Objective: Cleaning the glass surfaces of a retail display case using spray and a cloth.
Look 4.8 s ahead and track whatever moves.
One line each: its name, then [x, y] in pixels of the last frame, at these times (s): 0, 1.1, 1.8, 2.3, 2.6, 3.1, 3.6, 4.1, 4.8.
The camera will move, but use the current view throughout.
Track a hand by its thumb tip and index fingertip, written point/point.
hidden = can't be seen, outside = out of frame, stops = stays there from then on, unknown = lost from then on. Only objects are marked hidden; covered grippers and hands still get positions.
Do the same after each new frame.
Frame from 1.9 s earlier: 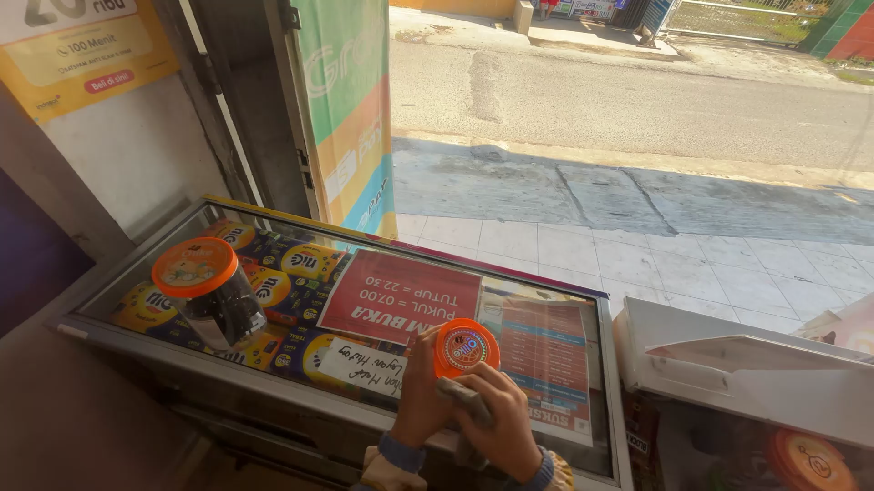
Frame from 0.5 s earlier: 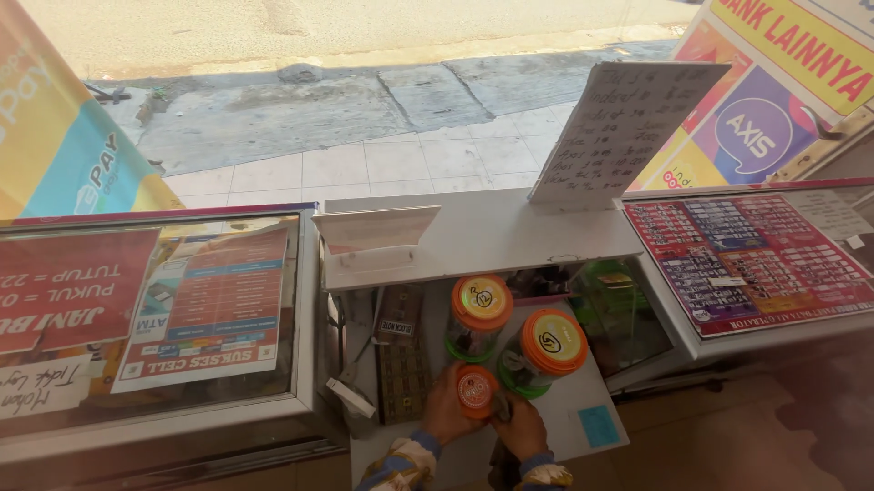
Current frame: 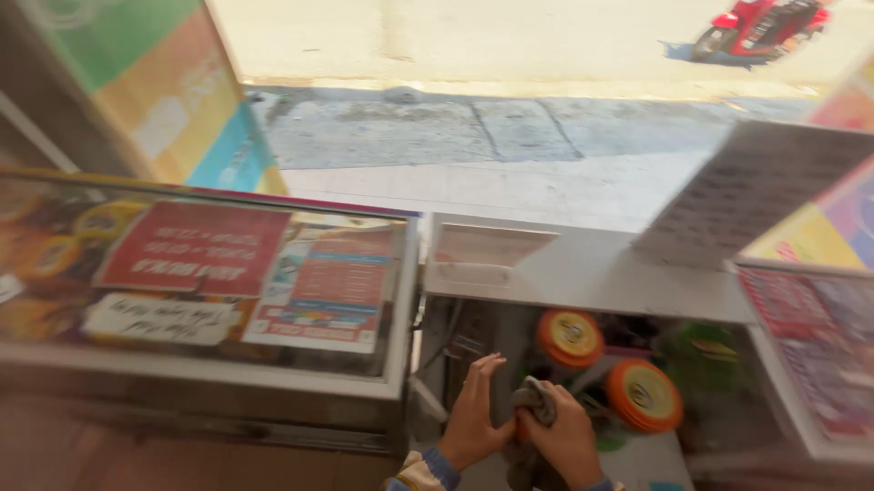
large Olike jar with orange lid: hidden outside outside outside [210, 271] [376, 283] [613, 374] [605, 375] [588, 392]
grey cleaning cloth: [533, 404] [109, 329] [18, 280] [252, 269] [322, 296] [461, 370] [592, 460] [538, 471] [477, 367]
spray bottle with white trigger: [426, 409] [426, 409] [426, 409] [426, 409] [426, 409] [426, 409] [426, 409] [426, 409] [455, 374]
left hand: [517, 413]/[501, 359] outside [99, 308]/[33, 255] [156, 311]/[98, 238] [245, 321]/[214, 264] [415, 370]/[415, 296] [603, 422]/[591, 340] [543, 419]/[549, 335] [437, 404]/[432, 322]
right hand: [523, 409]/[536, 380] [101, 340]/[81, 313] [0, 271]/[3, 236] [274, 206]/[249, 216] [337, 283]/[327, 277] [471, 333]/[480, 328] [584, 435]/[622, 413] [524, 468]/[540, 433] [455, 362]/[472, 349]

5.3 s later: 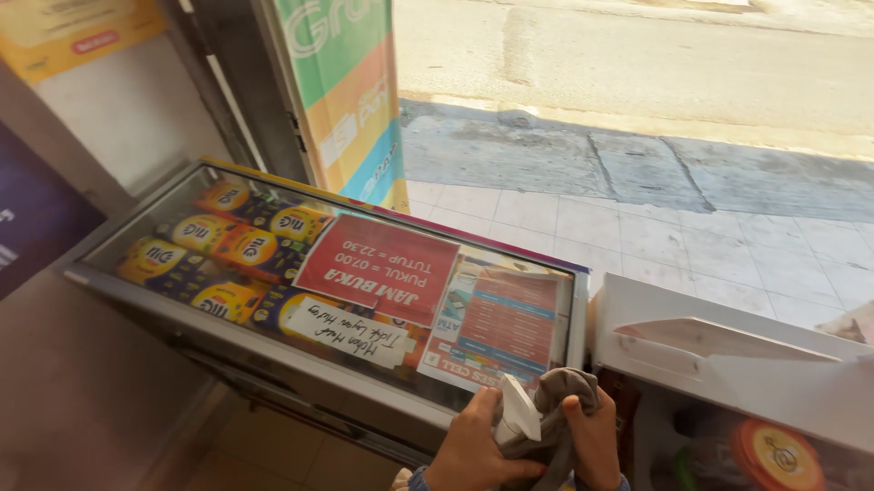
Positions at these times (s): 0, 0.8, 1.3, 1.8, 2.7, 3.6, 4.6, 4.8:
grey cleaning cloth: [560, 416] [476, 386] [489, 373] [448, 348] [397, 399] outside outside [604, 442]
spray bottle with white trigger: [516, 430] [265, 409] [198, 372] [132, 323] [238, 318] [477, 409] outside outside
left hand: [541, 469]/[508, 392] [283, 345]/[283, 366] [192, 300]/[200, 313] [116, 254]/[123, 271] [267, 296]/[264, 302] [507, 401]/[497, 406] outside outside
right hand: [568, 395]/[552, 381] [450, 346]/[474, 351] [459, 350]/[482, 350] [406, 337]/[416, 329] [362, 347]/[388, 350] [612, 485]/outside outside [593, 422]/[622, 422]

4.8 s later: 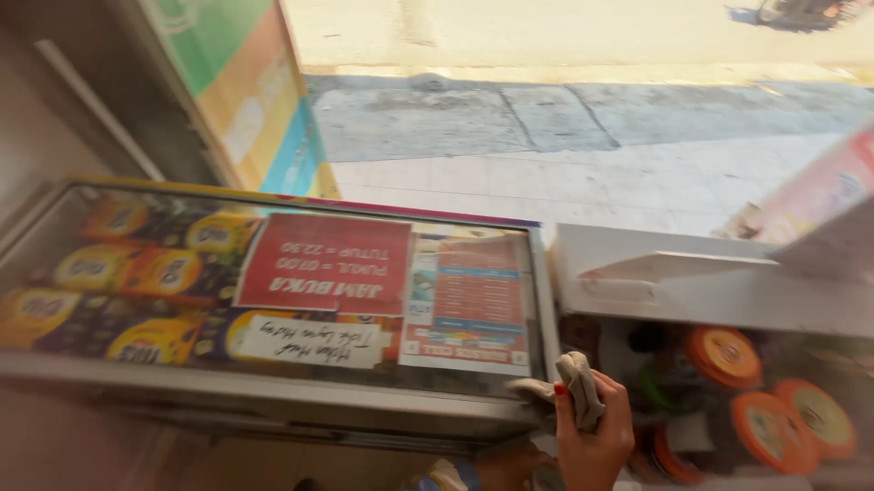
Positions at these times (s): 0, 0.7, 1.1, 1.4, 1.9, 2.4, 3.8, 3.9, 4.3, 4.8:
grey cleaning cloth: [567, 391] [361, 342] stops
yellow and navy Nice tissue pack: [139, 345] [139, 345] [139, 345] [139, 345] [170, 341] [153, 332] stops
left hand: outside/[554, 471] [125, 397]/[119, 390] [11, 375]/[18, 376] [80, 388]/[84, 387] [184, 380]/[217, 372] [175, 379]/[219, 384] [138, 393]/[138, 383] [111, 388]/[107, 383] [162, 399]/[201, 397] [102, 408]/[152, 387]
right hand: [558, 382]/[584, 375] [164, 370]/[163, 334] [164, 361]/[169, 326] [159, 358]/[167, 325] [157, 359]/[165, 326] [181, 344]/[176, 320] [196, 334]/[190, 324] [194, 336]/[187, 326] [156, 353]/[168, 355] [172, 348]/[185, 356]

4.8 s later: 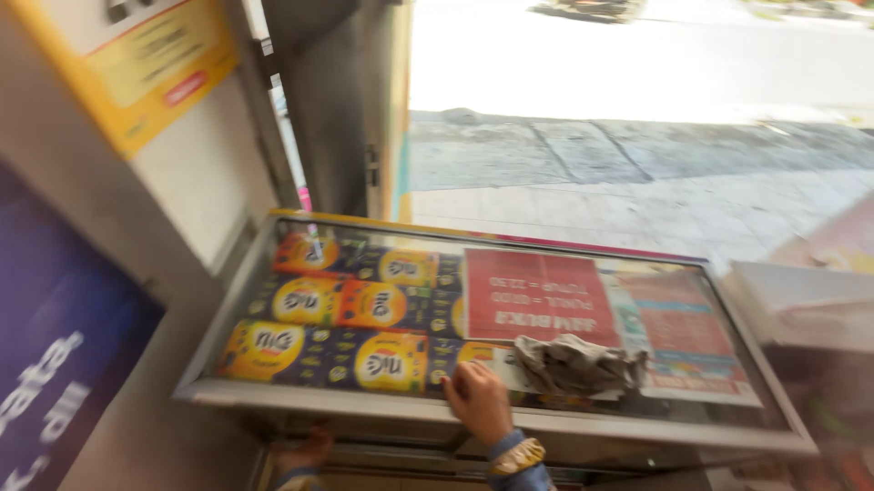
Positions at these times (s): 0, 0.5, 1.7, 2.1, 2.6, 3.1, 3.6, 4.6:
grey cleaning cloth: [579, 368] [564, 353] [654, 261] [652, 294] [640, 319] [611, 289] [668, 335] [702, 361]
left hand: [267, 441]/[308, 418] [394, 404]/[365, 400] [618, 382]/[621, 362] [628, 378]/[625, 353] [620, 380]/[623, 360] [659, 393]/[634, 350] [657, 387]/[636, 347] [612, 385]/[627, 364]
right hand: [445, 378]/[461, 386] [541, 370]/[552, 325] [664, 256]/[675, 248] [671, 297]/[682, 283] [660, 317]/[671, 300] [629, 294]/[634, 283] [689, 338]/[698, 321] [737, 364]/[743, 347]

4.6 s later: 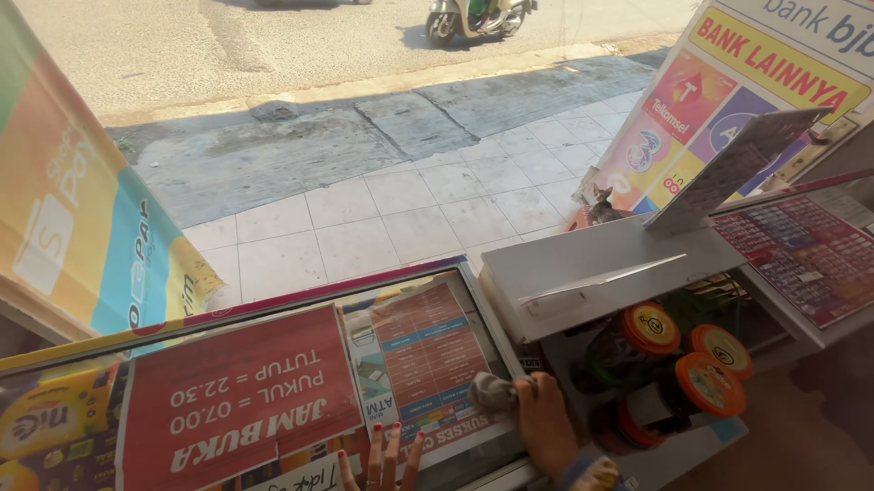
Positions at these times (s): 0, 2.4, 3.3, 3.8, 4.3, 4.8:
grey cleaning cloth: [500, 393] outside outside [244, 454] outside [211, 363]
right hand: [517, 404]/[516, 385] outside outside [256, 461]/[233, 437] outside [183, 373]/[184, 358]

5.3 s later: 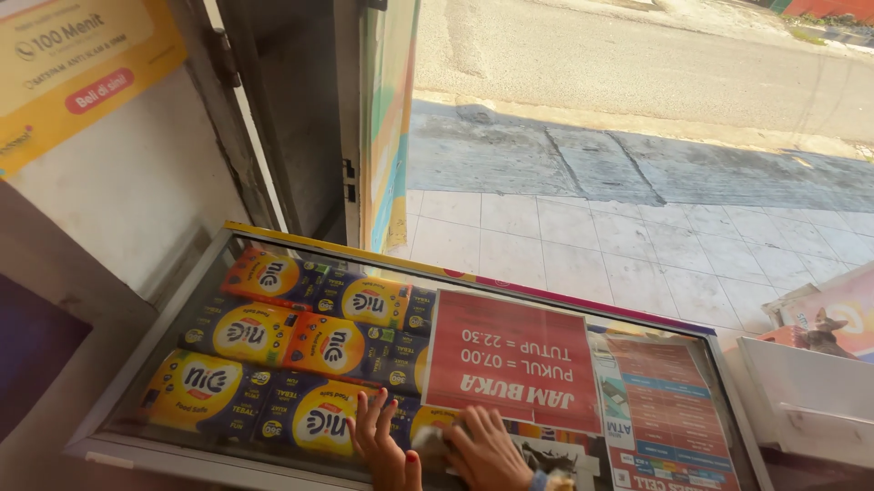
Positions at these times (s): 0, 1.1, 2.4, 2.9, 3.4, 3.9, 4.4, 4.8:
grey cleaning cloth: [451, 445] [404, 293] [366, 335] [729, 417] [374, 416] outside outside [270, 471]
left hand: [405, 449]/[388, 404] [371, 451]/[358, 414] [390, 433]/[364, 402] [447, 457]/[416, 413] [414, 482]/[390, 432] [445, 490]/[415, 440] [382, 483]/[352, 440] outside/[167, 466]
right hand: [444, 445]/[450, 431] [398, 303]/[401, 285] [378, 349]/[378, 328] [715, 426]/[730, 419] [394, 439]/[389, 412] outside outside [279, 488]/[279, 464]

